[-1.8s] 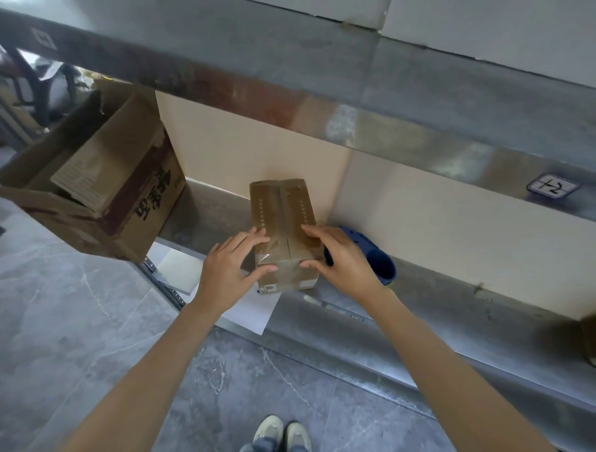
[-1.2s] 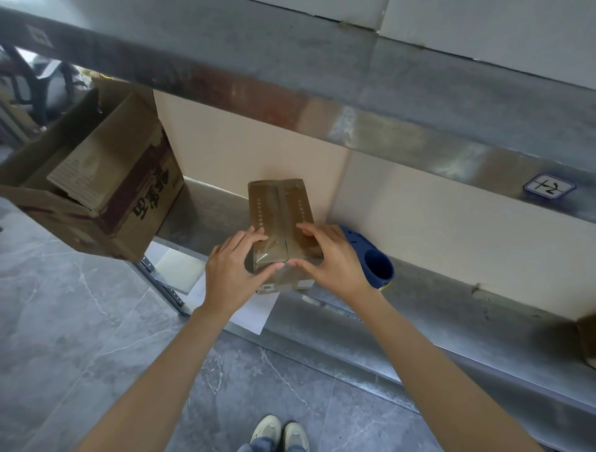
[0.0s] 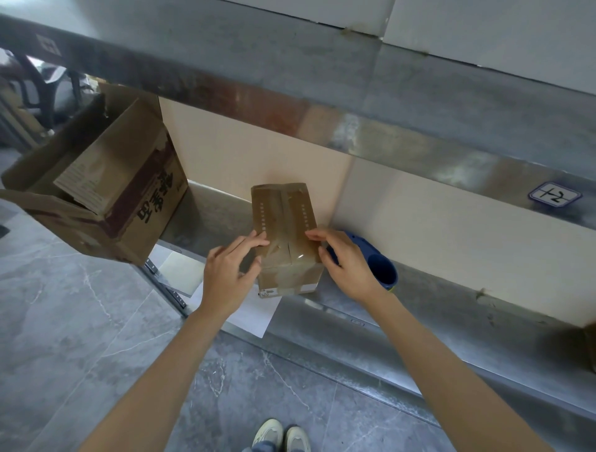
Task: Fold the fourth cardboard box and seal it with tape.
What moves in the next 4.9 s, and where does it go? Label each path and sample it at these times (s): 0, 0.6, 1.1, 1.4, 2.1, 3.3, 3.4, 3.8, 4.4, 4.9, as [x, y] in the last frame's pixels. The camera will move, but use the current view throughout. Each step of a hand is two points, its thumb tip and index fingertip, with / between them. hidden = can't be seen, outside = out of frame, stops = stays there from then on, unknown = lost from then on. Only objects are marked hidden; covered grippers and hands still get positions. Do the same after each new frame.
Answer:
left hand: [260, 258]/[267, 243] [256, 259]/[266, 243] [269, 257]/[269, 242] [282, 269]/[268, 242] [271, 274]/[267, 241] [258, 264]/[264, 235] [261, 260]/[266, 224] [274, 254]/[263, 230] [292, 254]/[273, 233] [265, 223]/[250, 194]
right hand: [323, 248]/[309, 235] [327, 250]/[308, 236] [317, 246]/[308, 234] [300, 267]/[304, 236] [309, 283]/[303, 241] [306, 264]/[304, 238] [301, 270]/[304, 239] [322, 246]/[316, 227] [302, 232]/[309, 217] [303, 232]/[305, 211]

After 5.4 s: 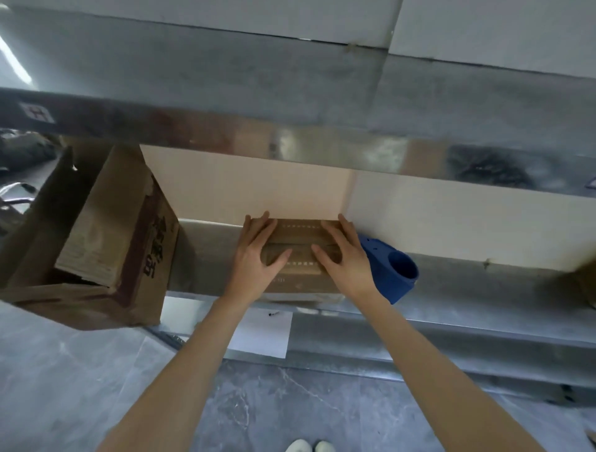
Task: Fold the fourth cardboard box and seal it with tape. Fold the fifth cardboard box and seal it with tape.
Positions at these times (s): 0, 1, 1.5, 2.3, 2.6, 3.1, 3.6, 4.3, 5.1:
small brown taped cardboard box: [299, 259] [298, 259] [300, 257] [389, 228] [466, 242] [567, 272] [570, 278] [581, 282] [576, 283]
left hand: [288, 251]/[273, 222] [287, 269]/[267, 227] [277, 276]/[255, 233] [348, 236]/[343, 188] [416, 251]/[413, 207] [520, 282]/[504, 239] [528, 272]/[521, 230] [585, 293]/[562, 251] [386, 336]/[344, 292]
right hand: [314, 245]/[320, 222] [314, 247]/[325, 219] [313, 276]/[332, 237] [425, 253]/[453, 217] [518, 271]/[548, 237] outside outside outside [437, 278]/[433, 230]

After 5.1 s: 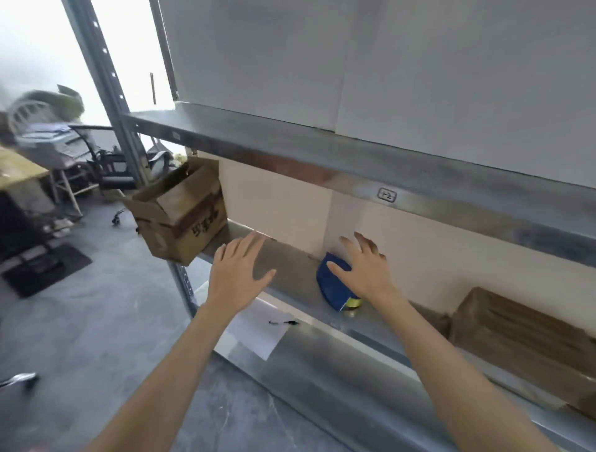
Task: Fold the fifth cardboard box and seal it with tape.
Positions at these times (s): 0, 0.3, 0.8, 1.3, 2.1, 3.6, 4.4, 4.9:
cardboard box with maroon stripe and black characters: [181, 211] [181, 211] [181, 211] [195, 222] [230, 235] [280, 250] stops
left hand: [273, 269]/[259, 237] [207, 253]/[192, 225] [159, 216]/[142, 195] [160, 215]/[148, 202] [150, 214]/[149, 198] [226, 193]/[224, 185] [222, 197]/[220, 187] [214, 204]/[214, 188]
right hand: [330, 260]/[342, 235] [271, 249]/[283, 226] [213, 217]/[216, 200] [203, 198]/[206, 182] [221, 202]/[231, 179] [278, 215]/[289, 211] [286, 211]/[293, 204] [284, 211]/[290, 203]

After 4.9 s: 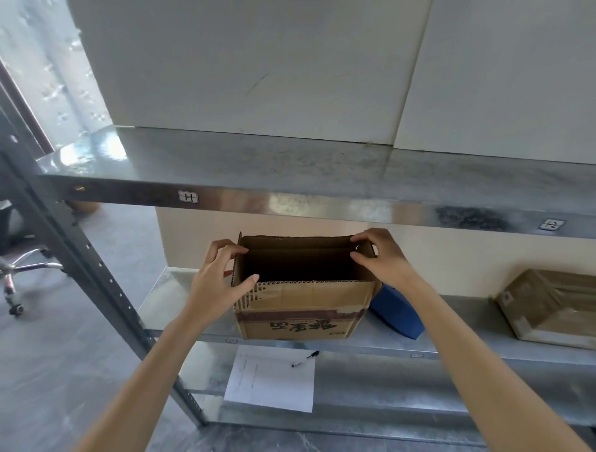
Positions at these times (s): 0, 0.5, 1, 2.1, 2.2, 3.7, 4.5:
cardboard box with maroon stripe and black characters: [304, 287] [302, 283] [298, 285] [299, 284] [299, 286] [323, 285] [329, 284]
left hand: [257, 276]/[247, 253] [258, 292]/[250, 262] [265, 294]/[259, 266] [260, 286]/[239, 235] [260, 285]/[249, 241] [299, 280]/[291, 255] [301, 280]/[293, 256]
right hand: [352, 254]/[351, 241] [343, 250]/[349, 228] [339, 266]/[338, 250] [334, 278]/[357, 227] [329, 275]/[347, 230] [367, 258]/[362, 247] [390, 314]/[395, 280]

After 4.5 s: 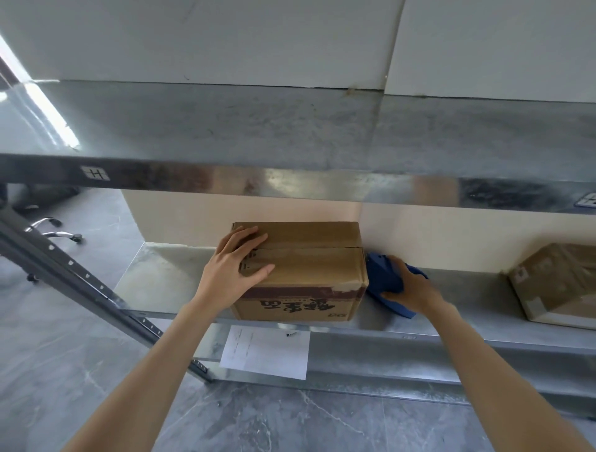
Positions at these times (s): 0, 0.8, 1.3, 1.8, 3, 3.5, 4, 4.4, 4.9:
blue tape dispenser: [394, 284] [404, 260] [304, 248] [300, 247] [289, 256] [276, 261] [275, 271] [272, 271] [316, 266]
left hand: [272, 263]/[266, 234] [272, 267]/[266, 236] [274, 272]/[256, 232] [274, 269]/[257, 234] [257, 271]/[257, 247] [242, 234]/[260, 214] [246, 243]/[266, 226] [237, 238]/[249, 213] [183, 231]/[173, 203]
right hand: [382, 294]/[391, 255] [392, 264]/[406, 221] [303, 247]/[294, 210] [300, 245]/[282, 211] [285, 252]/[271, 227] [278, 264]/[261, 228] [277, 278]/[258, 237] [273, 278]/[253, 237] [316, 271]/[293, 235]

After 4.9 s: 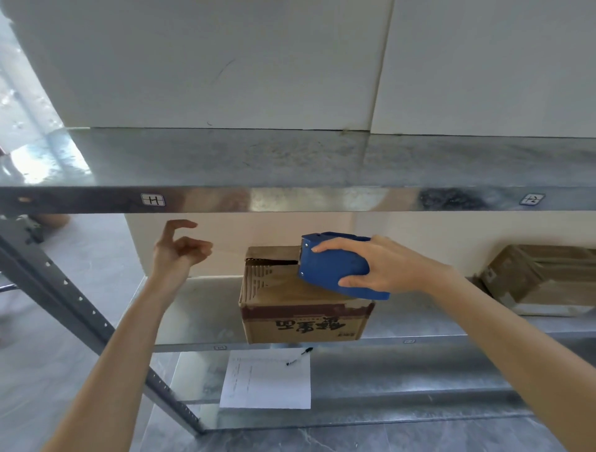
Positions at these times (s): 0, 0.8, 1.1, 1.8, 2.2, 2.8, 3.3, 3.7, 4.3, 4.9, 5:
blue tape dispenser: [341, 266] [345, 267] [353, 265] stops
left hand: [205, 254]/[197, 229] [223, 254]/[214, 236] [247, 271]/[228, 234] [251, 278]/[242, 243] [247, 280]/[240, 245] [238, 259]/[222, 246] [239, 266]/[222, 256] [241, 268]/[232, 257] [244, 262]/[239, 255] [306, 305]/[277, 242] [306, 303]/[278, 243]
right hand: [335, 275]/[314, 245] [339, 280]/[322, 243] [341, 269]/[327, 240] [340, 263]/[325, 241] [337, 259]/[323, 241] [336, 260]/[324, 243] [335, 259]/[324, 242] [333, 260]/[322, 243] [333, 262]/[322, 243] [337, 263]/[324, 242] [339, 263]/[325, 242]

